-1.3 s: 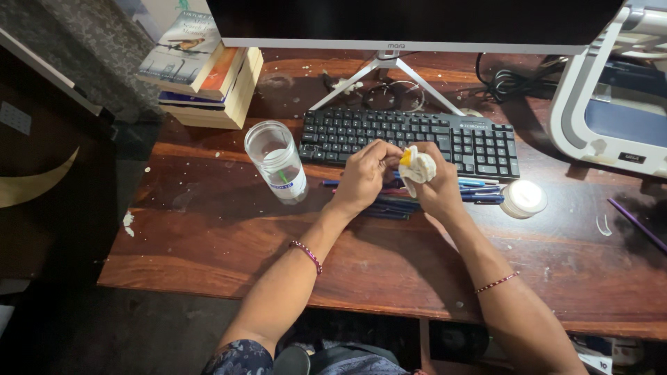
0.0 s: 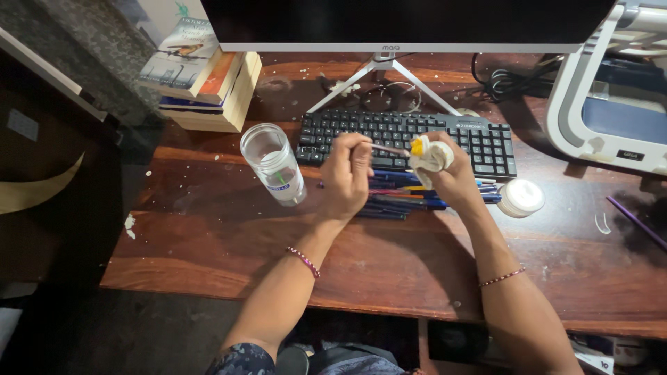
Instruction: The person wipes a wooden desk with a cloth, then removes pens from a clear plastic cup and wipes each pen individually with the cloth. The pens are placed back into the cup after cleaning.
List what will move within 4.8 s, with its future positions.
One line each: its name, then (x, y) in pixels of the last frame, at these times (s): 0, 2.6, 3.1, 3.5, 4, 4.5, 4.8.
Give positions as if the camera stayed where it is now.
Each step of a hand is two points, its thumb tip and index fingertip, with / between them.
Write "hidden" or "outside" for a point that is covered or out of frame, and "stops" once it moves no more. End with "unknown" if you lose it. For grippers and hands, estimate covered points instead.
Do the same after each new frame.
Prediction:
white and yellow cloth: (429, 157) (428, 154) (401, 186) (390, 207) (422, 164) (496, 124) (451, 140)
grey pen with bright blue cap: hidden hidden hidden hidden (402, 174) (460, 146) (460, 107)
right hand: (418, 163)/(417, 146) (428, 156)/(428, 137) (411, 192)/(396, 172) (411, 207)/(378, 189) (418, 175)/(411, 147) (472, 127)/(478, 107) (439, 144)/(439, 132)

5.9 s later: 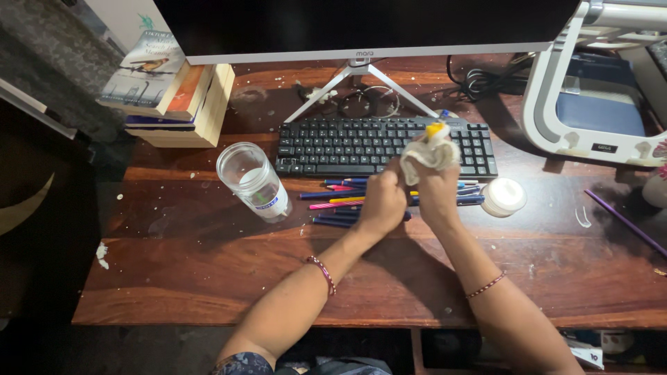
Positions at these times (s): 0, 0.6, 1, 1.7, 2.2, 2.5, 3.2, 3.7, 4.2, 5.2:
white and yellow cloth: (429, 152) (442, 146) (470, 135) (462, 135) (427, 150) (482, 132) (413, 158) (292, 149) (258, 164) (238, 135)
grey pen with bright blue cap: (439, 123) (458, 110) (433, 162) (427, 162) (432, 114) (444, 152) (409, 126) (262, 145) (249, 165) (254, 175)
left hand: (403, 173)/(407, 167) (410, 169)/(412, 168) (421, 175)/(416, 181) (408, 173)/(414, 189) (408, 174)/(406, 170) (419, 179)/(413, 181) (396, 161)/(396, 160) (417, 178)/(418, 169) (420, 172)/(416, 144) (413, 169)/(409, 168)
right hand: (414, 154)/(423, 138) (421, 149)/(430, 132) (448, 138)/(458, 122) (445, 136)/(442, 127) (411, 157)/(413, 143) (477, 121)/(466, 114) (408, 153)/(401, 133) (306, 139)/(271, 121) (277, 162)/(235, 141) (245, 151)/(237, 123)

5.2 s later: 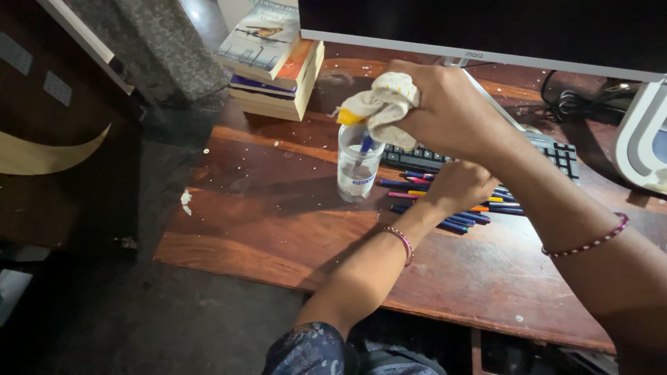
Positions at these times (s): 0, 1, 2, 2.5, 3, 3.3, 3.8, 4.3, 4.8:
white and yellow cloth: (381, 107) (530, 195) (557, 198) (510, 185) (492, 175) (501, 174) (506, 179) stops
grey pen with bright blue cap: (364, 151) (351, 158) stops
short yellow crayon: hidden hidden (485, 188) (473, 163) (473, 162) (473, 161) (481, 161) (477, 159) (473, 157)
left hand: (497, 178)/(491, 177) (492, 153)/(481, 157) (493, 190)/(494, 186) (502, 161)/(511, 155) (491, 157)/(490, 151) (493, 164)/(504, 160) (495, 163)/(487, 165) (493, 160)/(496, 167) (505, 146)/(499, 150)
right hand: (384, 124)/(382, 96) (535, 192)/(542, 183) (548, 192)/(556, 182) (499, 188)/(510, 150) (493, 173)/(502, 144) (492, 172)/(506, 160) (492, 174)/(504, 161) (491, 177)/(507, 155) (493, 185)/(512, 156)

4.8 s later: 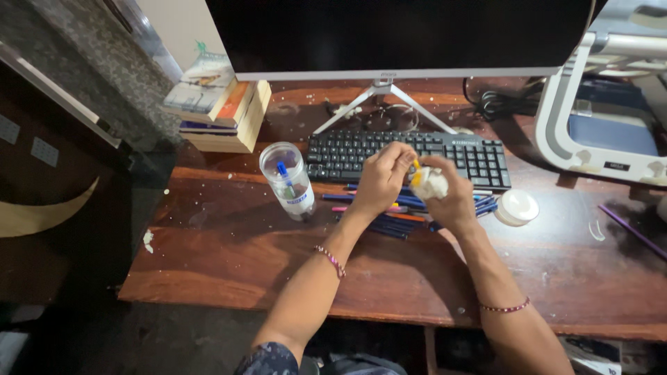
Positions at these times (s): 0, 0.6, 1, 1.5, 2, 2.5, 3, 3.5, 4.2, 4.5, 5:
short yellow crayon: (416, 162) (265, 151) (299, 192) (299, 192) (299, 192) (299, 192) (299, 192) (299, 192) (299, 192) (299, 192) hidden
orange crayon: (406, 217) (406, 217) (406, 217) (406, 217) (406, 217) (407, 181) (419, 172) (430, 162) (414, 171) (408, 175) (335, 167)
left hand: (412, 151)/(412, 155) (253, 152)/(245, 153) (285, 169)/(274, 160) (370, 223)/(369, 217) (393, 224)/(401, 219) (392, 196)/(405, 181) (421, 191)/(420, 152) (411, 182)/(415, 153) (409, 179)/(417, 172) (408, 174)/(409, 170) (324, 179)/(317, 170)
right hand: (422, 186)/(429, 158) (432, 185)/(433, 157) (431, 184)/(435, 156) (433, 183)/(433, 155) (432, 184)/(431, 157) (430, 175)/(436, 153) (430, 173)/(437, 153) (430, 180)/(430, 163) (418, 185)/(417, 182) (415, 187)/(417, 185) (424, 186)/(424, 171)

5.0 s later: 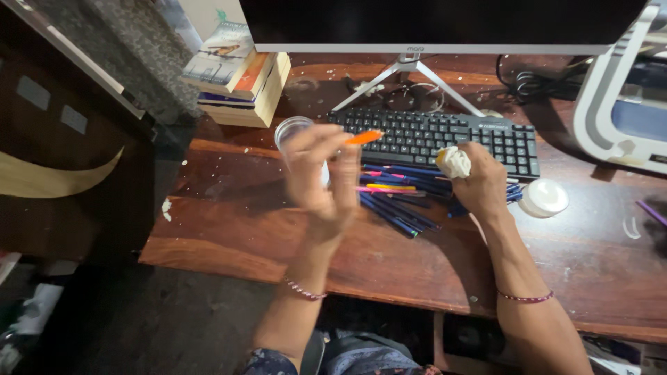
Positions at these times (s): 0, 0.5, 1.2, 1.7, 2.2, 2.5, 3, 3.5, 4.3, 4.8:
white and yellow cloth: (453, 162) (453, 163) (452, 163) (463, 168) (491, 152) (439, 171) (420, 189) (426, 186) (434, 176) (439, 173)
orange crayon: (362, 139) (323, 165) stops
navy pen with green end: (393, 219) (393, 219) (393, 219) (416, 170) (447, 189) (431, 146) (401, 172) (376, 163) (301, 149) (314, 150)
left hand: (350, 149)/(343, 138) (299, 132)/(288, 121) (387, 224)/(391, 212) (399, 186)/(398, 183) (434, 210)/(430, 213) (431, 205)/(429, 207) (395, 174)/(394, 158) (346, 160)/(348, 153) (302, 142)/(296, 127) (375, 175)/(380, 163)
right hand: (455, 166)/(457, 150) (457, 167)/(457, 152) (455, 170)/(457, 150) (444, 170)/(443, 148) (465, 149)/(473, 130) (425, 176)/(420, 158) (407, 195)/(413, 190) (423, 187)/(424, 174) (434, 178)/(434, 165) (434, 174)/(439, 162)

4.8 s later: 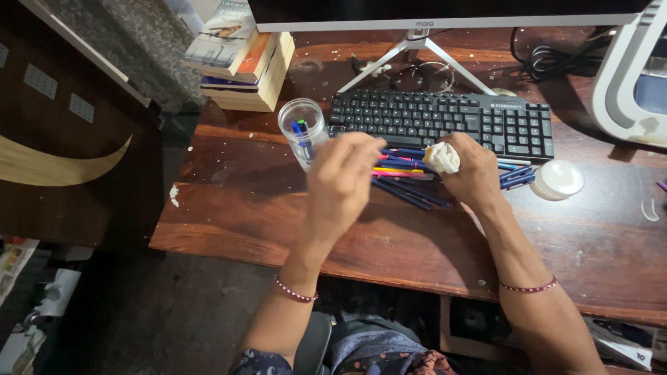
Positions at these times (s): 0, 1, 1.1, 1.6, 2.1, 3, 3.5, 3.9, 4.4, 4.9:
white and yellow cloth: (442, 157) (443, 158) (453, 155) (439, 153) (437, 155) (432, 172) (413, 180) (420, 181) (428, 179) (439, 165)
navy pen with silver clip: (402, 195) (416, 179) (425, 180) (424, 190) (411, 161) (411, 161) (405, 168) (393, 166) (405, 164) (357, 151)
left hand: (374, 160)/(378, 147) (422, 184)/(420, 179) (427, 189)/(424, 186) (430, 190)/(434, 186) (402, 165)/(404, 158) (406, 171)/(404, 160) (396, 166)/(396, 165) (373, 159)/(378, 162) (392, 164)/(393, 161) (336, 159)/(331, 147)
right hand: (437, 158)/(441, 145) (424, 163)/(426, 143) (435, 156)/(441, 140) (426, 162)/(428, 138) (431, 165)/(420, 154) (420, 183)/(416, 149) (416, 188)/(416, 166) (431, 187)/(413, 163) (422, 183)/(424, 167) (440, 167)/(440, 150)

